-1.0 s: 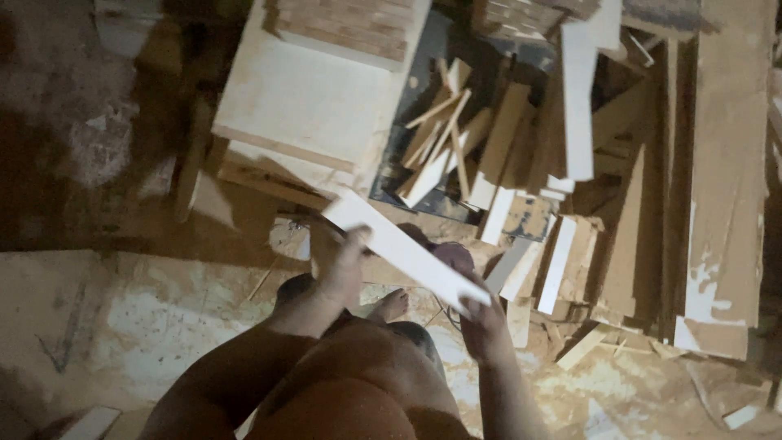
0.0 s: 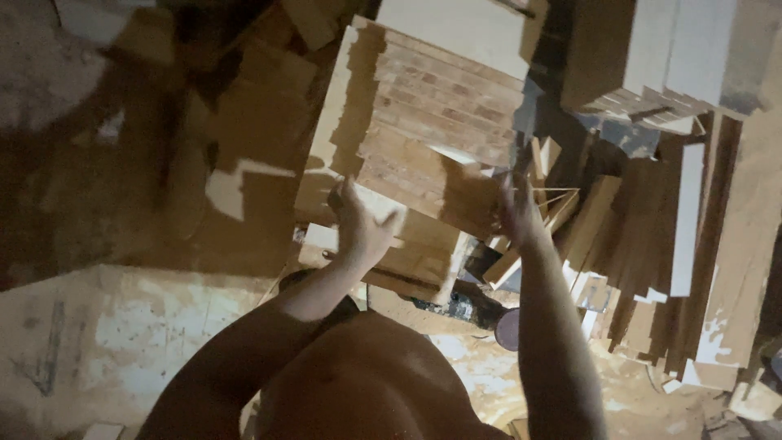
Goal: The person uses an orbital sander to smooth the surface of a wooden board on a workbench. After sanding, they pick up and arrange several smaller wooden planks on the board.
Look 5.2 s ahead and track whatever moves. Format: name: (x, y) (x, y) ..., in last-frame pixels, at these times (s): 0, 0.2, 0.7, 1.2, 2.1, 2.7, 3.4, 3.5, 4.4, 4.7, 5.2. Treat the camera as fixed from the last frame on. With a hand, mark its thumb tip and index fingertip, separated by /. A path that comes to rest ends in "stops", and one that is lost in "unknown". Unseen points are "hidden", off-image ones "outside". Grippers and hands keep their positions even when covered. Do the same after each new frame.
bunch of white-faced wooden planks: (428, 186) (423, 182) (418, 173) (425, 182) stops
bunch of white-faced wooden planks: (593, 322) (593, 322) (593, 322) (593, 322) (572, 295) (563, 298) (547, 331) (531, 323) (452, 284) (452, 299) (460, 288)
left hand: (394, 212)/(347, 176) (370, 215)/(335, 148) (369, 192)/(346, 124) (402, 258)/(392, 220) (425, 300)/(417, 263) (436, 317)/(435, 284) (562, 359)/(558, 304) (559, 328)/(553, 288) (473, 291)/(468, 255) (478, 319)/(481, 257) (477, 305)/(473, 254)
right hand: (487, 198)/(505, 178) (456, 241)/(510, 190) (460, 230)/(519, 200) (592, 351)/(595, 356) (538, 318)/(556, 328) (538, 326)/(551, 329) (504, 379)/(550, 347) (507, 368)/(545, 335) (470, 330)/(488, 298) (471, 345)/(485, 315) (502, 324)/(477, 336)

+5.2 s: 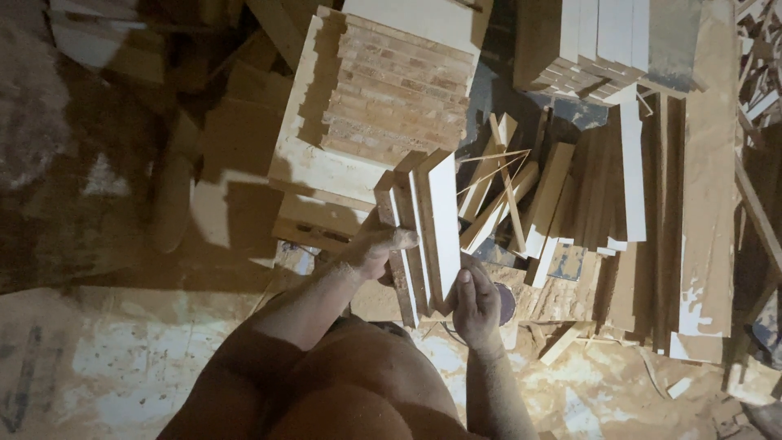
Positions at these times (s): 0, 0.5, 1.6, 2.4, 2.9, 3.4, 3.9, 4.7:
bunch of white-faced wooden planks: (423, 235) (469, 229) (358, 182) (376, 190) stops
single short wooden plank: (499, 208) (499, 208) (499, 208) (499, 208) (508, 198) (531, 225) (473, 305) (466, 142)
left hand: (435, 241)/(432, 199) (413, 219)/(419, 202) (337, 206)/(280, 150) (327, 162)/(310, 127) (344, 182)/(308, 112) (386, 163)/(367, 95) (361, 170)/(356, 123) (318, 92)/(327, 74)
right hand: (467, 271)/(446, 288) (446, 284)/(459, 263) (397, 218)/(404, 174) (420, 207)/(470, 180) (458, 228)/(499, 222) (509, 260)/(509, 254) (486, 363)/(474, 325) (453, 192)/(461, 169)

